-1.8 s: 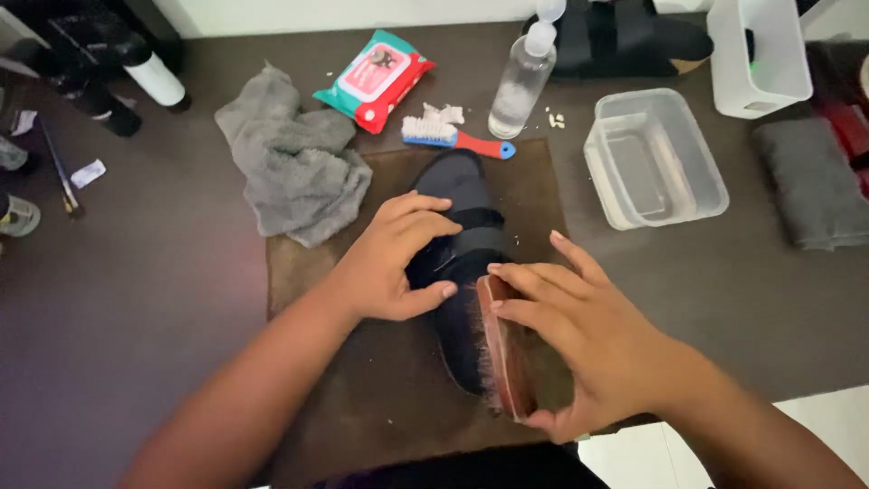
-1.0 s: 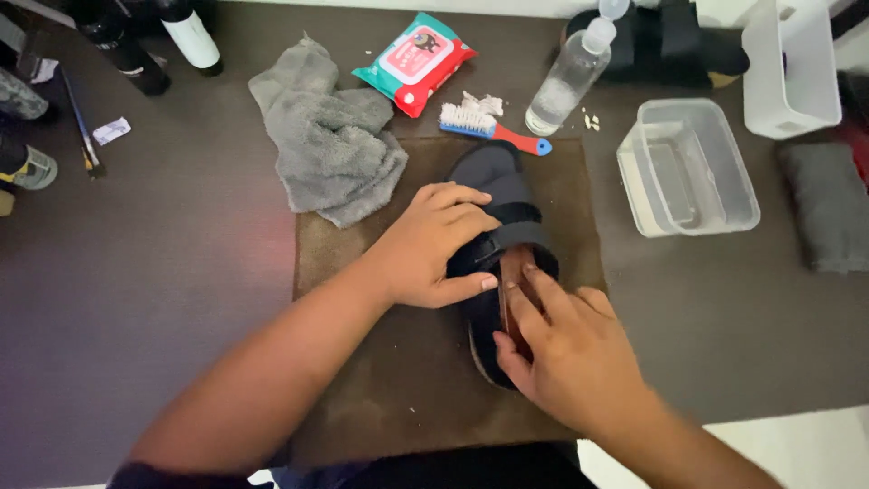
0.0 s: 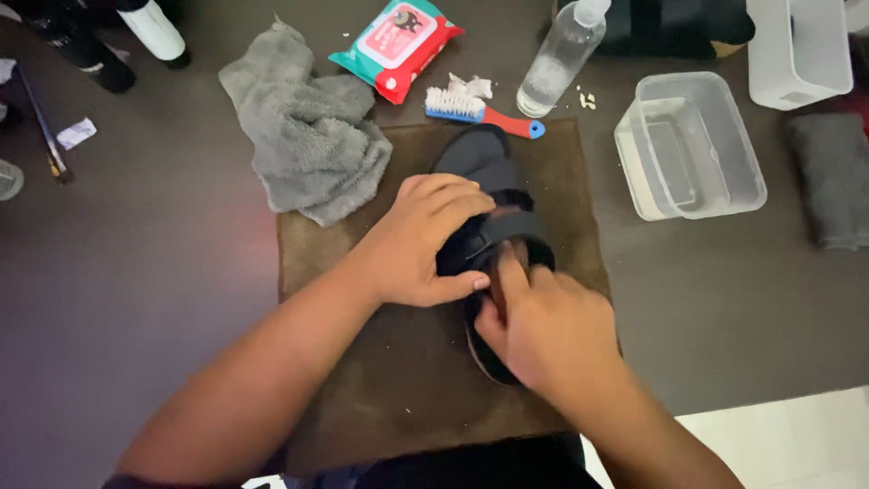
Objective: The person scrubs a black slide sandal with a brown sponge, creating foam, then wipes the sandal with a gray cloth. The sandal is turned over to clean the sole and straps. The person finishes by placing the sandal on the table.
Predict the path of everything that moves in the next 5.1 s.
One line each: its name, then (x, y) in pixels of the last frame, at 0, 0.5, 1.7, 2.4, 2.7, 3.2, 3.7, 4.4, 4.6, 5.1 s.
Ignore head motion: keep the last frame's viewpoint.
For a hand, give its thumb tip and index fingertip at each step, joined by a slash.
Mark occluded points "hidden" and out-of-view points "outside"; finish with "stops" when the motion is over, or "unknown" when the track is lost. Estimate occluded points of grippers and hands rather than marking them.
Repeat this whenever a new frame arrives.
brown wooden scrub brush: (511, 272) (512, 286) (509, 291) (504, 316) (492, 318) (501, 318) (505, 302) (523, 295) (527, 287) (531, 279)
left hand: (491, 281)/(492, 209) (496, 285)/(490, 208) (489, 287)/(491, 209) (487, 286)/(499, 203) (487, 283)/(499, 205) (488, 289)/(500, 207) (488, 289)/(497, 207) (489, 291)/(498, 221) (481, 285)/(456, 246) (483, 284)/(453, 255)
right hand: (490, 307)/(507, 250) (498, 317)/(515, 257) (494, 332)/(506, 255) (505, 361)/(489, 301) (482, 353)/(478, 289) (493, 352)/(488, 301) (490, 337)/(497, 274) (522, 341)/(507, 271) (522, 329)/(526, 246) (526, 310)/(522, 239)

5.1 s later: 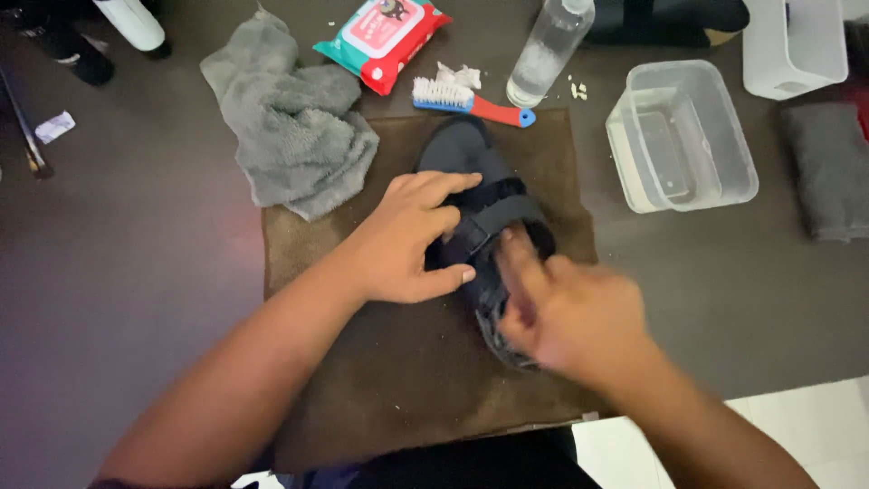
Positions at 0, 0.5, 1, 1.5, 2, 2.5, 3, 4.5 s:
brown wooden scrub brush: (519, 272) (511, 259) (509, 257) (530, 241) (493, 263) (533, 299) (556, 285) (534, 267)
left hand: (469, 277)/(439, 247) (475, 275)/(442, 245) (478, 280)/(440, 244) (477, 282)/(452, 235) (478, 291)/(461, 153) (468, 297)/(478, 175) (468, 294)/(489, 207) (461, 217)/(474, 170)
right hand: (514, 303)/(509, 230) (500, 298)/(509, 242) (495, 299)/(506, 267) (526, 291)/(522, 237) (492, 309)/(502, 291) (520, 326)/(505, 288) (576, 324)/(553, 287) (520, 296)/(521, 226)

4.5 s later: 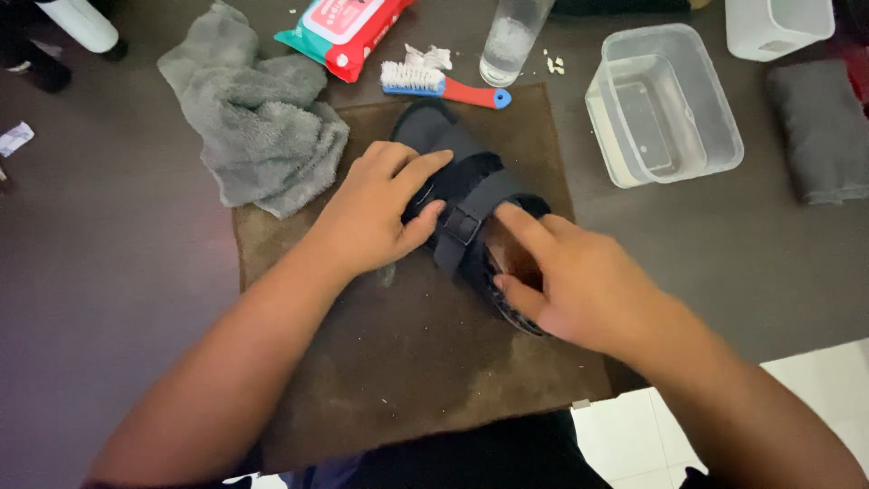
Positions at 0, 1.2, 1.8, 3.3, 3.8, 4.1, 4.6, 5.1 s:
brown wooden scrub brush: (516, 253) (522, 266) (514, 281) (526, 284) (526, 261) (529, 260) (514, 266) (510, 276)
left hand: (438, 206)/(447, 156) (438, 211)/(448, 166) (437, 207)/(451, 168) (434, 213)/(448, 175) (436, 209)/(448, 174) (434, 213)/(444, 175) (438, 216)/(448, 176) (437, 219)/(446, 183)
right hand: (503, 284)/(501, 212) (523, 304)/(495, 244) (504, 305)/(475, 255) (526, 309)/(495, 252) (527, 292)/(505, 234) (527, 275)/(501, 220) (508, 290)/(497, 242) (497, 296)/(501, 278)

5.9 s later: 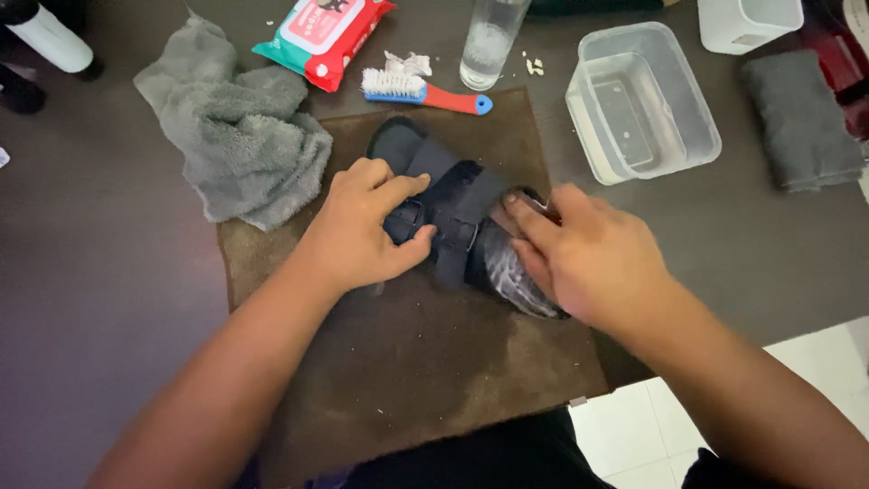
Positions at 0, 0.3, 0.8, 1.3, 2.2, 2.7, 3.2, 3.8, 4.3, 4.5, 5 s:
brown wooden scrub brush: (525, 228) (520, 242) (525, 274) (519, 280) (522, 278) (506, 272) (482, 257) (513, 214) (537, 226) stops
right hand: (519, 243)/(521, 206) (509, 266)/(503, 228) (504, 291)/(500, 260) (510, 310)/(502, 273) (517, 312)/(497, 256) (496, 294)/(492, 266) (491, 283)/(499, 269) (524, 238)/(520, 215) (541, 255)/(525, 206) (543, 262)/(524, 215) (555, 259)/(535, 214)

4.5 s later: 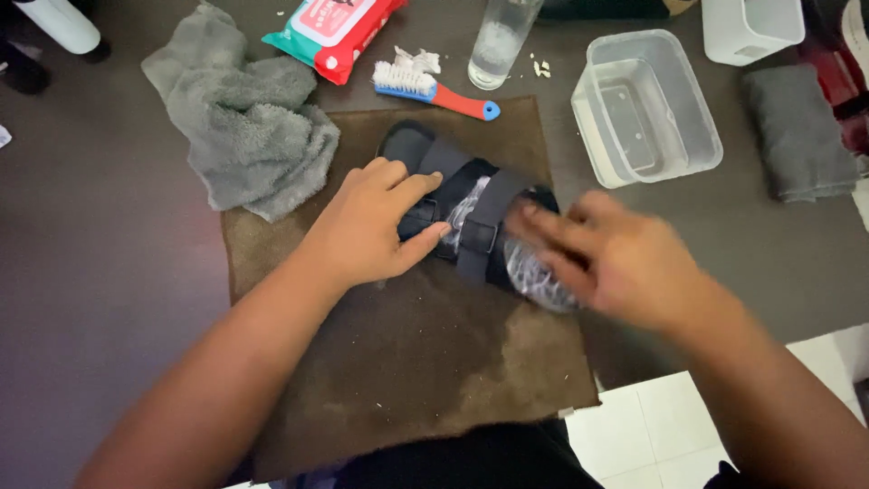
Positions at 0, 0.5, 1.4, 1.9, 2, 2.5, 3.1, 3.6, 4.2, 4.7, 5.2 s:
brown wooden scrub brush: (543, 234) (546, 230) (550, 249) (542, 238) (544, 250) (541, 232) (514, 214) (501, 202) (548, 243) (514, 234) (515, 201)
left hand: (438, 225)/(440, 185) (439, 222)/(441, 184) (442, 227)/(438, 179) (440, 228)/(435, 178) (440, 227)/(436, 177) (440, 230)/(435, 178) (438, 226)/(439, 183) (437, 257)/(441, 176) (440, 262)/(440, 161) (440, 261)/(441, 163) (433, 251)/(442, 160)
right hand: (547, 261)/(530, 214) (559, 259)/(541, 213) (561, 278)/(543, 232) (555, 268)/(539, 226) (548, 281)/(538, 235) (526, 247)/(518, 214) (519, 247)/(521, 230) (524, 242)/(534, 233) (534, 265)/(524, 243) (530, 252)/(526, 234) (529, 236)/(541, 222)

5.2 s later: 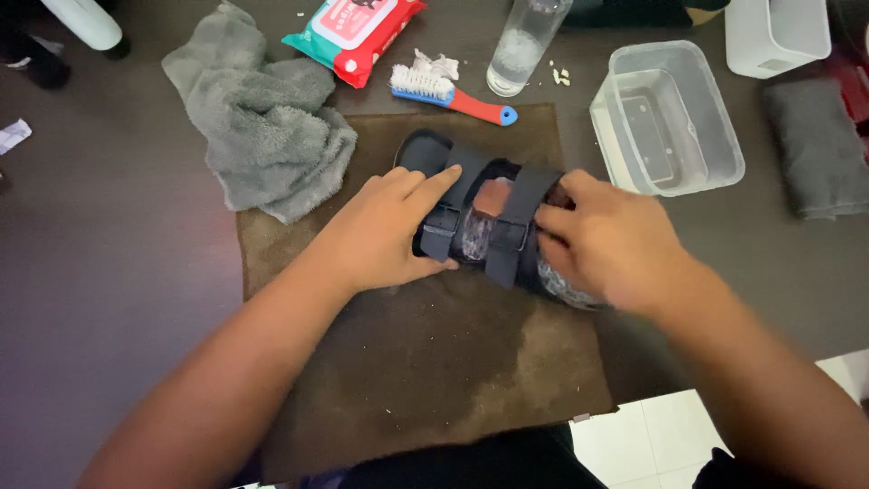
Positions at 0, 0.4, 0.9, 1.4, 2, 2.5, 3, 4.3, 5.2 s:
black slide sandal: (500, 220) (475, 212) (473, 208) (483, 209) (485, 210) (487, 206) (484, 211) (471, 209) (468, 207)
brown wooden scrub brush: (530, 211) (495, 239) (496, 238) (530, 225) (533, 234) (539, 226) (537, 229) (479, 270) (487, 278)
left hand: (446, 259)/(458, 168) (419, 240)/(434, 151) (417, 225)/(427, 148) (438, 247)/(437, 154) (444, 255)/(441, 154) (436, 220)/(441, 155) (420, 204)/(433, 144) (413, 191)/(433, 145) (413, 191)/(430, 147)
right hand: (543, 246)/(556, 233) (505, 260)/(495, 229) (509, 268)/(501, 226) (540, 238)/(530, 194) (515, 260)/(505, 215) (534, 247)/(523, 202) (531, 258)/(530, 203) (464, 295)/(457, 255) (491, 314)/(469, 270)

